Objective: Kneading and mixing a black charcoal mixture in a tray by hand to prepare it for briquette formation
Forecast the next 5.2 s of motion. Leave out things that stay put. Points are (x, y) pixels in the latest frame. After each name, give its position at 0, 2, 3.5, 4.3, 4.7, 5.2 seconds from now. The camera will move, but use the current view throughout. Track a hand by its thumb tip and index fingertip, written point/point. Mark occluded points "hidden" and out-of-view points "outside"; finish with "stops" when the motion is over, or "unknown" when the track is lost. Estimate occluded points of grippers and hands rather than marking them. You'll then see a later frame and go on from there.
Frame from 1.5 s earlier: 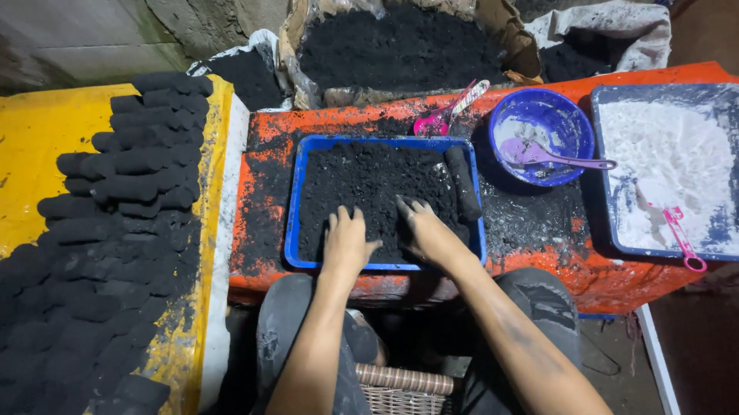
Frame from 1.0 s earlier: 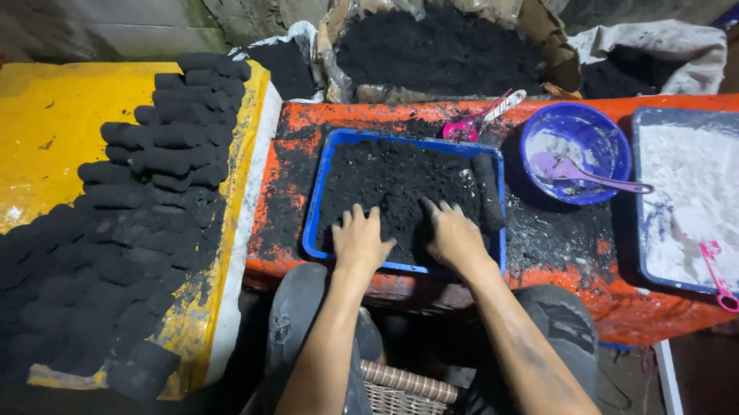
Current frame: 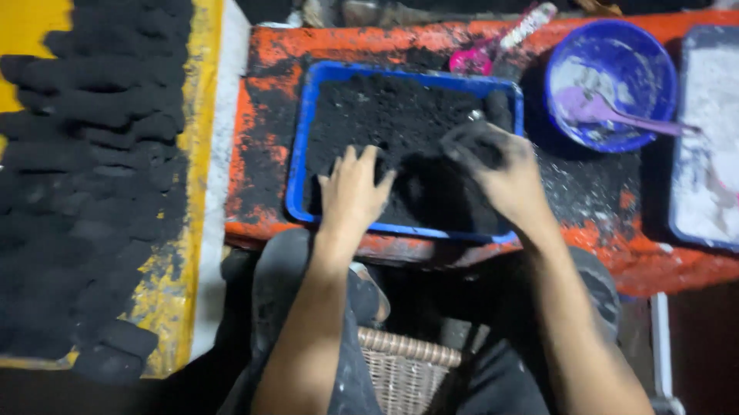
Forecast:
left hand: (390, 174)/(374, 151) (395, 162)/(380, 131) (394, 169)/(406, 119) (397, 151)/(397, 122) (399, 146)/(393, 120) (395, 141)/(388, 131)

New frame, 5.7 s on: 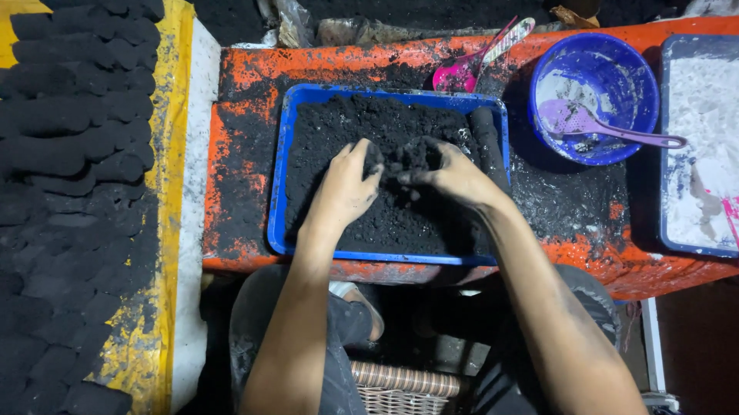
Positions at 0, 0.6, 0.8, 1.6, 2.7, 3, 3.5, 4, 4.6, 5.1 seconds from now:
left hand: (379, 171)/(370, 147) (387, 189)/(381, 155) (387, 236)/(397, 198) (387, 164)/(380, 146) (401, 157)/(395, 143) (390, 152)/(387, 152) (373, 140)/(374, 155) (380, 159)/(364, 153) (382, 185)/(383, 150) (387, 158)/(371, 140)
right hand: (396, 182)/(397, 159) (398, 161)/(402, 149) (422, 138)/(425, 132) (398, 167)/(404, 129) (400, 152)/(404, 139) (418, 151)/(415, 146) (408, 157)/(411, 145) (414, 185)/(406, 144) (430, 163)/(431, 155) (437, 156)/(438, 147)

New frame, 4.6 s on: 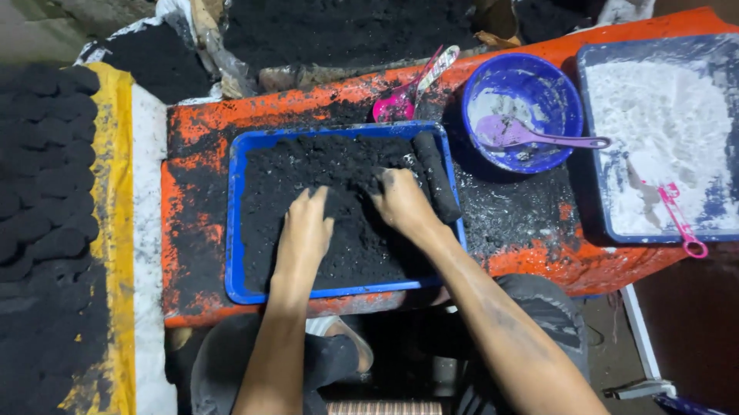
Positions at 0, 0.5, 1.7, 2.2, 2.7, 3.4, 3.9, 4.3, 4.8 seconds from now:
left hand: (330, 222)/(326, 189) (325, 198)/(309, 181) (306, 177)/(308, 178) (326, 198)/(312, 185) (332, 210)/(321, 190) (314, 261)/(294, 208) (335, 232)/(329, 194) (334, 208)/(330, 212) (309, 174)/(292, 156)
right hand: (374, 194)/(375, 186) (378, 187)/(379, 178) (346, 258)/(331, 185) (354, 227)/(343, 196) (369, 196)/(373, 184) (336, 246)/(319, 202) (371, 235)/(354, 192) (376, 201)/(379, 205) (351, 204)/(355, 182)

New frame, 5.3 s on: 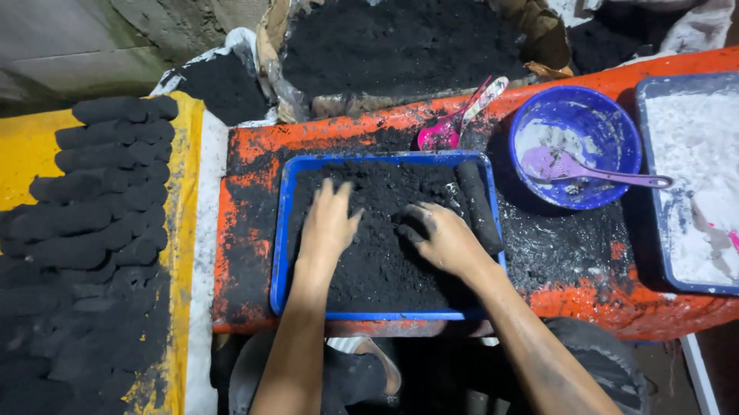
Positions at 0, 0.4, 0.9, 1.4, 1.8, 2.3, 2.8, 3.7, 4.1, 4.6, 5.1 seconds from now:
left hand: (361, 213)/(348, 186) (352, 212)/(348, 190) (376, 200)/(362, 191) (371, 210)/(366, 199) (378, 205)/(371, 184) (379, 207)/(371, 203) (376, 225)/(373, 190) (369, 241)/(364, 216) (372, 235)/(353, 202) (369, 231)/(362, 214) (366, 222)/(364, 222)
right hand: (400, 234)/(400, 212) (401, 236)/(398, 211) (403, 238)/(398, 207) (389, 252)/(385, 222) (404, 221)/(403, 205) (408, 223)/(407, 213) (396, 268)/(384, 217) (394, 246)/(386, 227) (397, 281)/(385, 206) (400, 238)/(398, 222) (406, 221)/(405, 215)

